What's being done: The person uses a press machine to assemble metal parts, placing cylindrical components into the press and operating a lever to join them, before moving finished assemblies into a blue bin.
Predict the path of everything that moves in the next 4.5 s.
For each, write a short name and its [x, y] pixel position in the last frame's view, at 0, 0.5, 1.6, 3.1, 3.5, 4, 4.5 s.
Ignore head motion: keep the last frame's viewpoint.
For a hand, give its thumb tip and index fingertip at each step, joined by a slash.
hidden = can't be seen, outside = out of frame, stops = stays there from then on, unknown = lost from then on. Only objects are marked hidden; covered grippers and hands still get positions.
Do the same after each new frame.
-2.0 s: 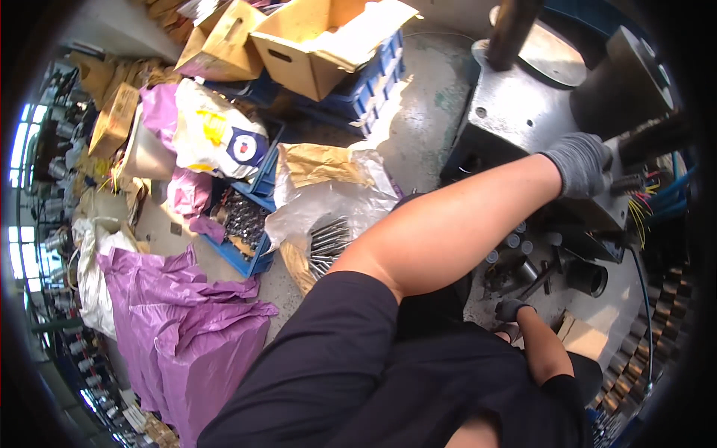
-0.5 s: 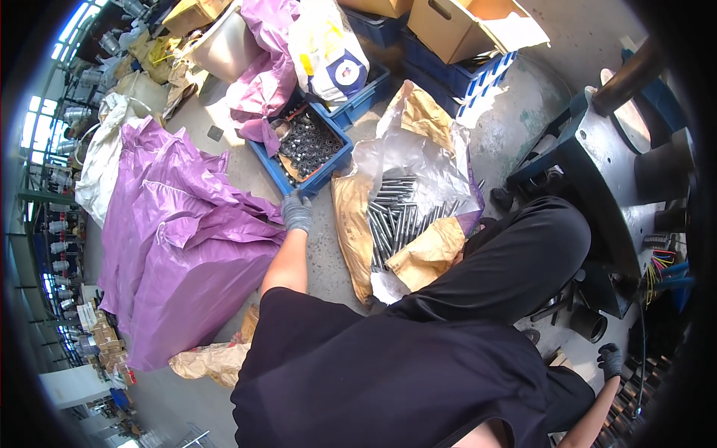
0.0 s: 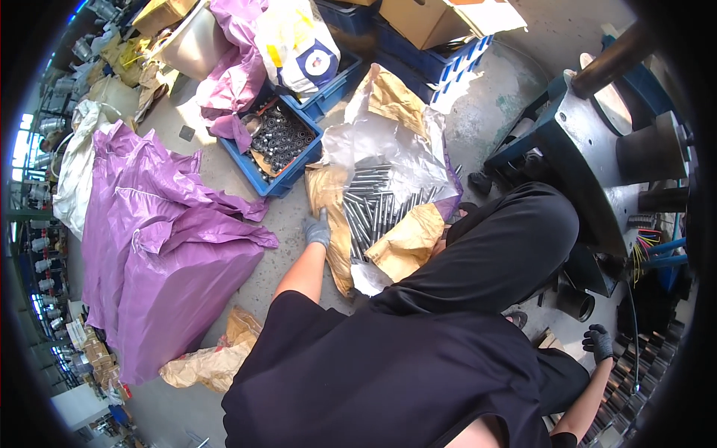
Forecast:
paper sack of steel shafts: [383, 190] [383, 189] [383, 168] stops
left hand: [325, 210]/[313, 213] [328, 260]/[340, 267] [327, 247]/[314, 252] [302, 157]/[277, 148] [307, 147]/[293, 149] [311, 146]/[296, 142] [315, 152]/[299, 147]
right hand: [592, 332]/[590, 326] [587, 341]/[586, 335] [586, 341]/[586, 336] [587, 353]/[586, 350] [589, 352]/[588, 348] [584, 350]/[584, 347] [582, 350]/[581, 347]

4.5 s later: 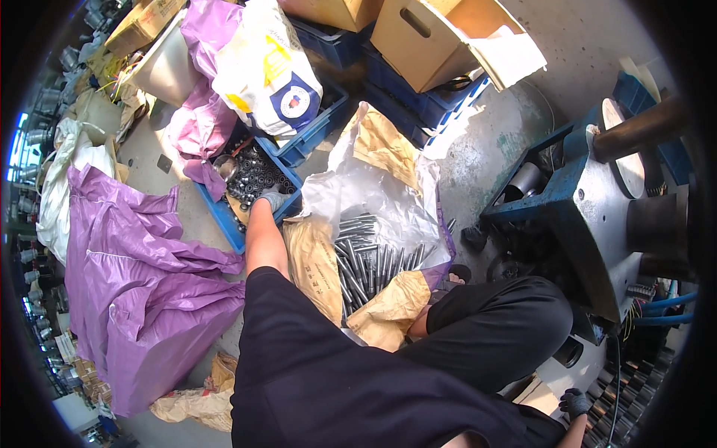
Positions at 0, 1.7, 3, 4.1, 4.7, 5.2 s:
small ball bearing: hidden hidden [615, 262] [641, 349] hidden hidden
left hand: [296, 196]/[280, 187] [381, 111]/[382, 100] [595, 269]/[613, 256] unknown
right hand: [566, 394]/[566, 391] [580, 369]/[587, 353] [580, 352]/[583, 338] [633, 347]/[641, 342] unknown

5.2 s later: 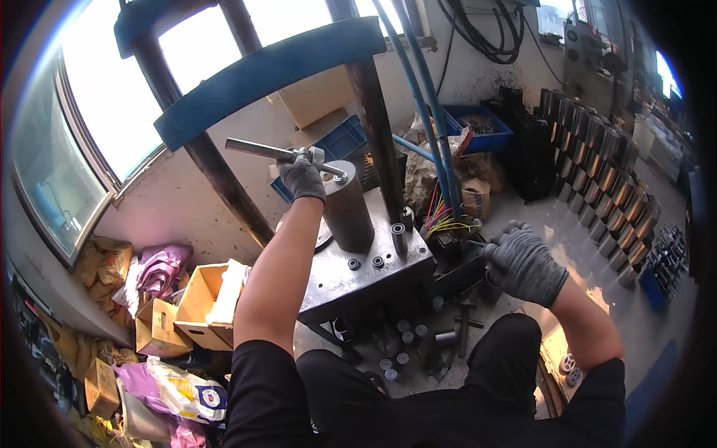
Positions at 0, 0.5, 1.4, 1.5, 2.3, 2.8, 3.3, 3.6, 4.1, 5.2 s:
rotor wheel on steel shaft: [314, 160] [318, 156] [331, 148] [331, 149] [332, 148] [333, 148] [333, 148] [334, 148] [334, 149] [379, 245]
steel tube sleeve: [260, 149] [272, 123] [311, 96] [308, 98] [304, 99] [305, 98] [304, 99] [305, 100] [306, 100] [310, 196]
blue press lever with ball knob: [482, 245] [488, 216] [491, 234] [493, 241] [498, 255] [501, 268] [500, 264] [500, 264] [500, 263] [492, 211]
small ball bearing: [341, 179] [341, 179] [341, 179] [341, 179] [341, 179] [341, 179] [341, 179] [341, 179] [341, 179] [401, 265]
left hand: [303, 148]/[293, 148] [309, 142]/[301, 141] [330, 118]/[324, 127] [329, 118]/[325, 128] [327, 119]/[323, 129] [328, 119]/[325, 130] [328, 119]/[325, 129] [328, 119]/[324, 129] [328, 121]/[324, 131] [346, 220]/[354, 211]
right hand: [491, 266]/[490, 255] [488, 172]/[484, 156] [508, 216]/[505, 204] [514, 237]/[510, 223] [521, 287]/[515, 277] [527, 316]/[526, 310] [526, 308]/[527, 304] [527, 309]/[529, 306] [525, 309]/[526, 302] [489, 157]/[489, 149]

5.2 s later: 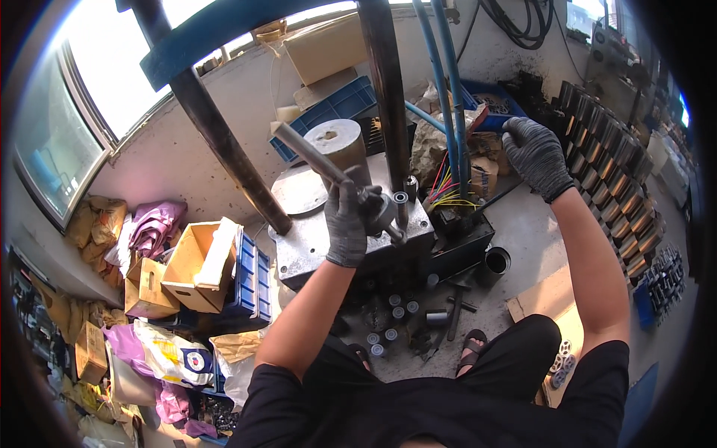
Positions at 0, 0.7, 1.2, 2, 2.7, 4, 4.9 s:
rotor wheel on steel shaft: [379, 213] [372, 261] [421, 287] [436, 296] [468, 272] [517, 290] outside
steel tube sleeve: [308, 153] [307, 230] stops
blue press lever with ball knob: [503, 193] [514, 240] stops
small ball bearing: [400, 237] [407, 271] hidden hidden hidden hidden hidden
left hand: [345, 182]/[356, 173] [348, 243]/[364, 243] [398, 274]/[417, 284] [443, 276]/[450, 277] [438, 289]/[442, 293] [426, 296]/[432, 271] [417, 318]/[416, 322]
right hand: [508, 134]/[509, 127] [473, 291]/[467, 274] [430, 295]/[434, 279] [441, 298]/[437, 283] [472, 273]/[473, 258] [518, 291]/[518, 279] outside

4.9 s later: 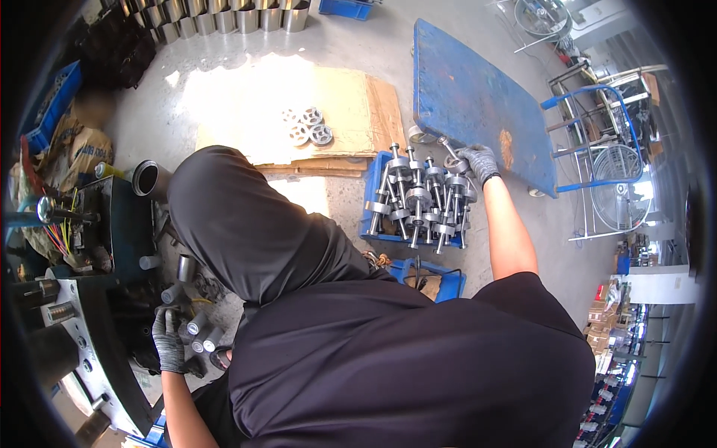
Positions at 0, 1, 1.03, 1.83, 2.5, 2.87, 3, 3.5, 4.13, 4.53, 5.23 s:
paper sack of steel shafts: outside outside outside outside outside outside outside outside outside [265, 434] [264, 420]
rotor wheel on steel shaft: [456, 161] [435, 159] [435, 158] [435, 158] [435, 162] [435, 159] hidden hidden hidden hidden hidden
left hand: [170, 311]/[175, 310] [178, 305]/[177, 304] [177, 305]/[176, 303] [176, 319]/[174, 315] [179, 317]/[177, 314] [169, 305]/[166, 301] [139, 312]/[139, 305] outside/[210, 445] [346, 391]/[356, 386] [337, 369]/[339, 354] [319, 366]/[331, 353]
right hand: [457, 151]/[460, 150] [435, 166]/[448, 164] [436, 167]/[449, 163] [426, 149]/[432, 147] [432, 151]/[432, 157] [435, 150]/[433, 149] [432, 148]/[432, 145] [371, 65]/[369, 58] [160, 183]/[156, 185] [165, 174]/[165, 174] [163, 171]/[163, 173]

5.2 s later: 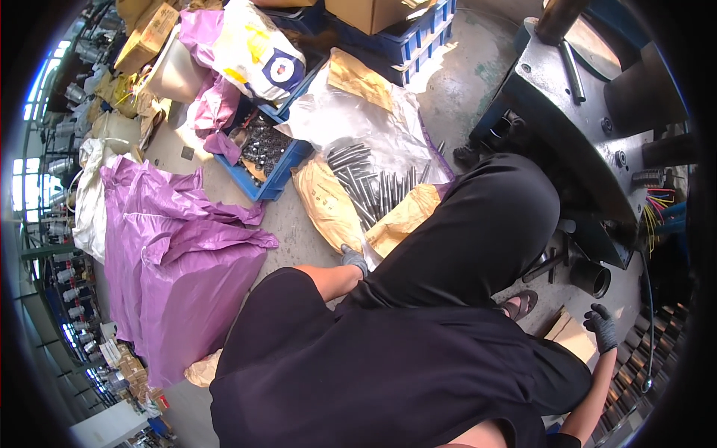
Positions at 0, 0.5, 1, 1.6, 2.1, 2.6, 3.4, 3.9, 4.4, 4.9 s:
shiny round metal dish: hidden hidden hidden [254, 158] [266, 166] [268, 170] [261, 130] [265, 130] hidden hidden
left hand: [360, 244]/[358, 258] [374, 261]/[361, 265] [281, 175]/[280, 163] [299, 184]/[295, 177] [289, 176]/[288, 175] [273, 175]/[272, 190] [256, 134]/[249, 126] [262, 142]/[263, 127] [267, 145]/[268, 130] [288, 174]/[286, 162]
right hand: [593, 314]/[592, 306] [601, 328]/[600, 324] [601, 325]/[601, 319] [591, 343]/[590, 338] [596, 335]/[596, 330] [596, 342]/[595, 339] [600, 355]/[599, 353] [594, 355]/[594, 352] [592, 363]/[593, 354] [597, 340]/[595, 340]

